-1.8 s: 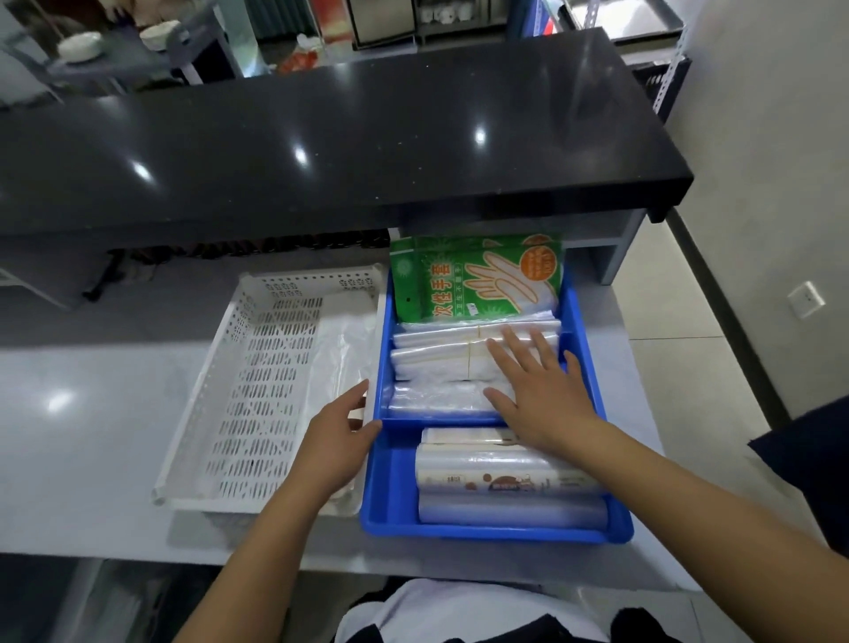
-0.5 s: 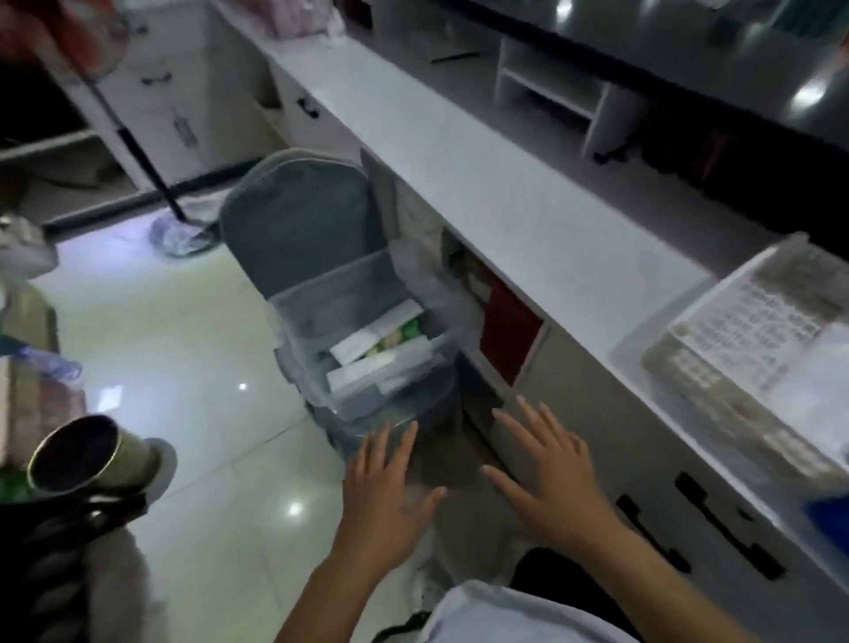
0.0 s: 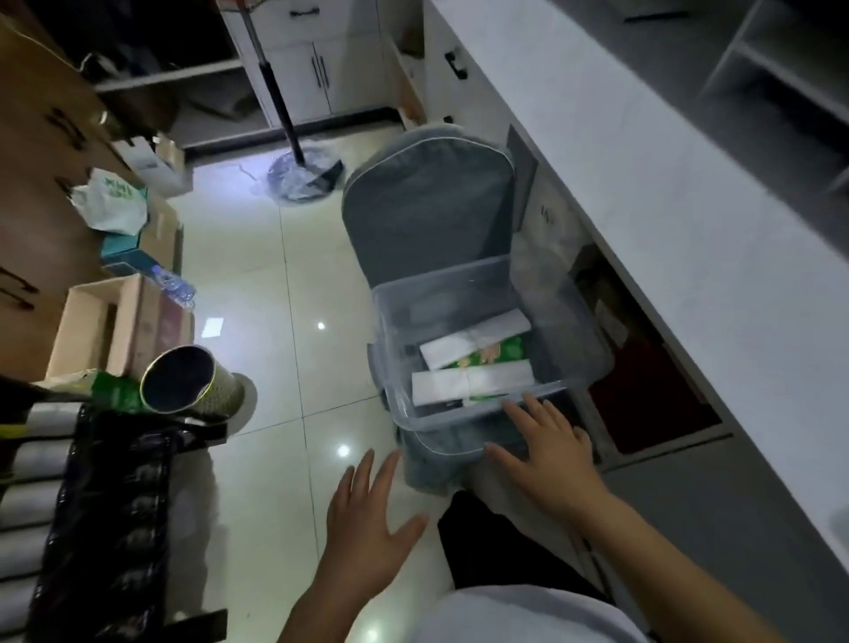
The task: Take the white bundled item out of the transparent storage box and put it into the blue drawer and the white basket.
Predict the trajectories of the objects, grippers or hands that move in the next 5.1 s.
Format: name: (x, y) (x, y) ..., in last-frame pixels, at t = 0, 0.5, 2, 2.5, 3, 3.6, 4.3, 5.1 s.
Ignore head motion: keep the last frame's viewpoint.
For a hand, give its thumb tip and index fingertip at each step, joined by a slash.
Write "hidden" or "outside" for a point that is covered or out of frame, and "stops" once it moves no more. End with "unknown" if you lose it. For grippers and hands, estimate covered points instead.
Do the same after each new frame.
white bundle of plastic bags with rubber band: (471, 382) (471, 382) (482, 322) (451, 300) (416, 276) (455, 247) (570, 471) outside
white bundle of plastic bags with rubber band: (475, 338) (475, 338) (475, 338) (475, 338) (479, 334) (551, 336) outside outside
left hand: (426, 501)/(393, 440) (452, 367)/(445, 346) (458, 330)/(463, 319) unknown
right hand: (487, 437)/(501, 393) (515, 384)/(525, 371) (512, 353)/(525, 354) (475, 335)/(479, 342) (484, 333)/(487, 340) (539, 344)/(549, 334) outside outside

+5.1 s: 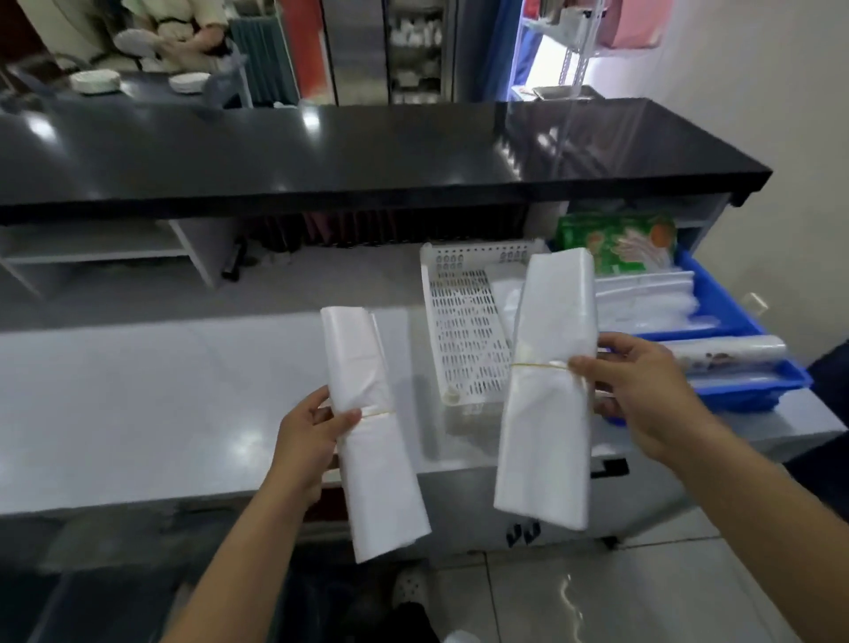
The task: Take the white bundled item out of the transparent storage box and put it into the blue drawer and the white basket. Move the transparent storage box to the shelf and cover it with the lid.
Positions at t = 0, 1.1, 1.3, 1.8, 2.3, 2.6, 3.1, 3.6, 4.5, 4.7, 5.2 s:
white bundle of plastic bags with rubber band: (373, 431) (370, 381) (360, 361) (480, 303) (532, 321) (503, 312) (464, 331) stops
white bundle of plastic bags with rubber band: (549, 387) (456, 330) (457, 327) (458, 328) (458, 328) (458, 328) hidden hidden hidden hidden hidden
left hand: (358, 413)/(349, 386) (359, 369)/(352, 344) (351, 346)/(341, 322) (465, 275)/(458, 260) (431, 329)/(439, 315) (434, 334)/(450, 319) (434, 334)/(441, 310) (434, 338)/(434, 312) outside outside outside
right hand: (570, 363)/(573, 346) (458, 334)/(464, 313) (456, 328)/(461, 304) (498, 281)/(486, 266) (541, 305)/(540, 286) (510, 297)/(505, 276) (473, 331)/(479, 304) (486, 319)/(486, 296) outside/(361, 601) outside outside

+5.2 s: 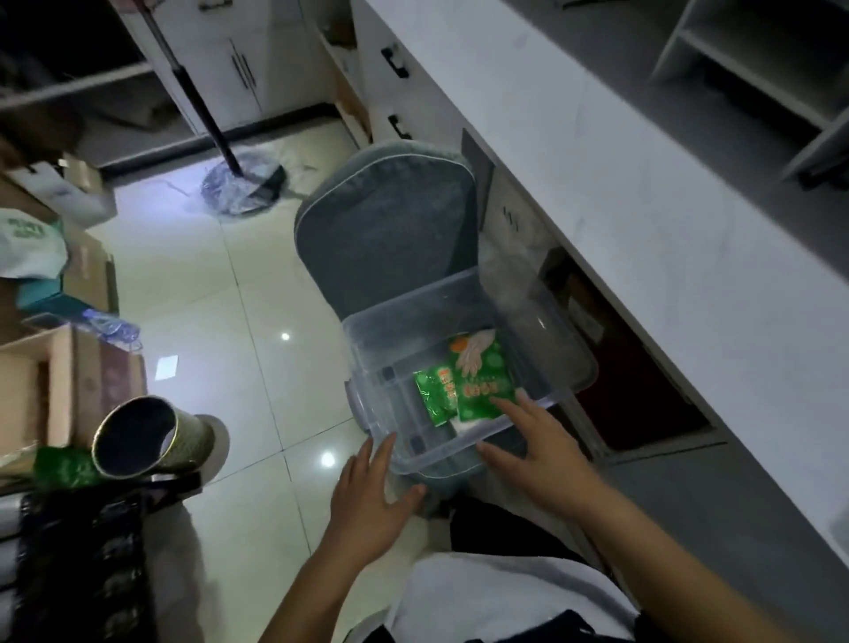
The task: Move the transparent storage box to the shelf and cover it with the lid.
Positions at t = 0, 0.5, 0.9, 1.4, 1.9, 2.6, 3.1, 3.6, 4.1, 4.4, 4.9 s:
transparent storage box: (464, 365) (464, 365) (463, 363) (451, 364) (391, 390) (408, 397) (526, 507) outside outside outside hidden
left hand: (424, 484)/(393, 430) (378, 417)/(344, 409) (383, 399)/(346, 398) (362, 403)/(357, 384) (279, 444)/(273, 416) (282, 387)/(301, 357) (432, 357)/(464, 339) outside outside outside unknown
right hand: (478, 448)/(491, 399) (503, 414)/(507, 394) (506, 462)/(498, 419) (483, 430)/(491, 415) (479, 360)/(504, 358) (517, 382)/(520, 389) outside outside unknown

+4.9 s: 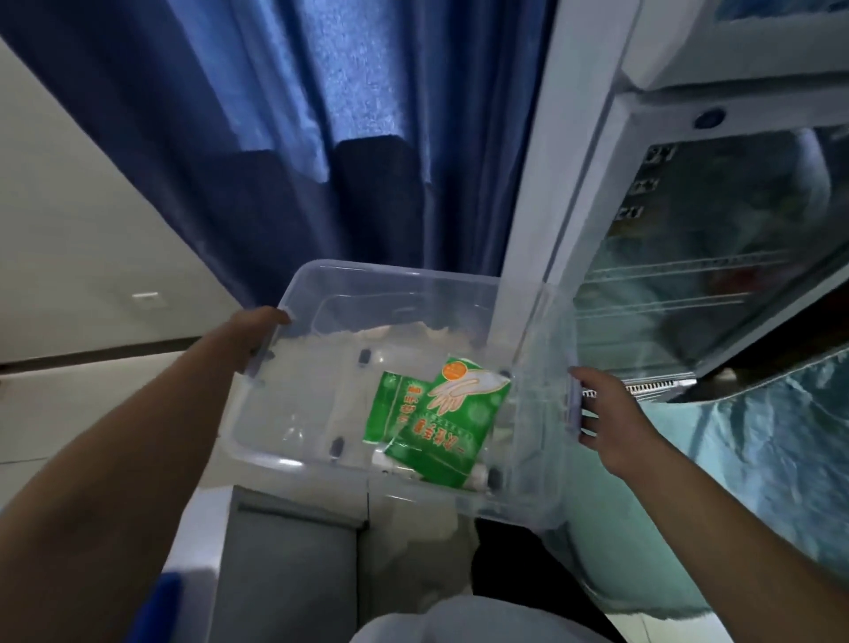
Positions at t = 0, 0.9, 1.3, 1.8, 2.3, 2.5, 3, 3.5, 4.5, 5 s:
transparent storage box: (409, 395) (176, 281) (24, 268) outside outside outside outside outside outside outside
left hand: (296, 319)/(281, 330) (42, 388)/(44, 382) outside outside outside outside outside outside outside outside
right hand: (563, 373)/(560, 385) (195, 195)/(216, 207) (40, 185)/(63, 194) outside outside outside outside outside outside outside

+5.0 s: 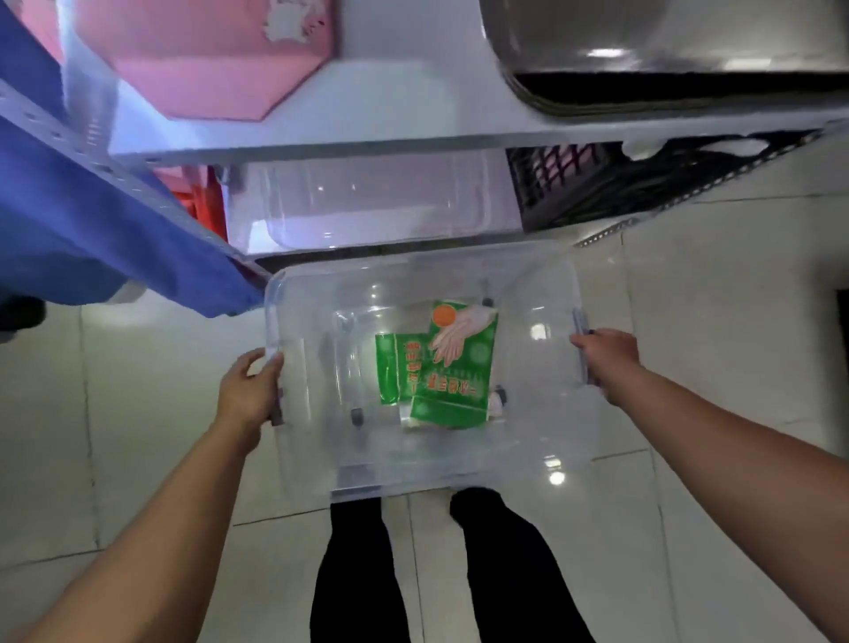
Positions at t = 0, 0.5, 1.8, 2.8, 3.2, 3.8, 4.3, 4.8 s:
transparent storage box: (431, 369) (402, 341) (405, 368) (405, 368) (405, 368) (407, 365) (417, 388) (449, 387)
transparent box lid: (378, 202) (378, 202) (392, 292) (402, 346) (398, 344) (405, 352) (416, 362) (445, 337)
left hand: (280, 351)/(277, 351) (291, 325)/(290, 324) (224, 298)/(203, 264) (300, 362)/(290, 355) (303, 357)/(286, 349) (305, 389)/(301, 376) (305, 406)/(305, 383) (277, 419)/(272, 378)
right hand: (567, 337)/(571, 339) (500, 320)/(501, 322) (541, 250)/(556, 218) (488, 333)/(497, 319) (483, 327)/(492, 314) (491, 365)/(496, 355) (505, 372)/(507, 361) (566, 369)/(568, 339)

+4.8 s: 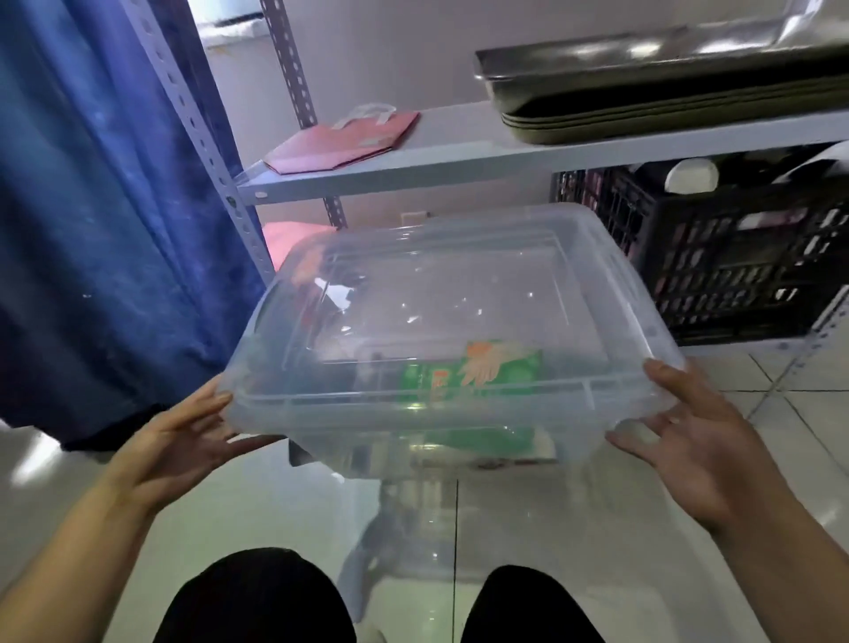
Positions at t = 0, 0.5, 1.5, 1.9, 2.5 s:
transparent storage box: (451, 384) (471, 333) (455, 292) (449, 277) (415, 236)
transparent box lid: (448, 316) (474, 256) (451, 221) (446, 214) (419, 193)
left hand: (236, 394)/(261, 373) (312, 330)/(315, 312) (385, 282)/(360, 240) (390, 274)/(365, 228) (364, 269)/(351, 214)
right hand: (644, 374)/(640, 344) (575, 318)/(642, 265) (520, 287)/(535, 227) (516, 279)/(528, 213) (520, 268)/(544, 209)

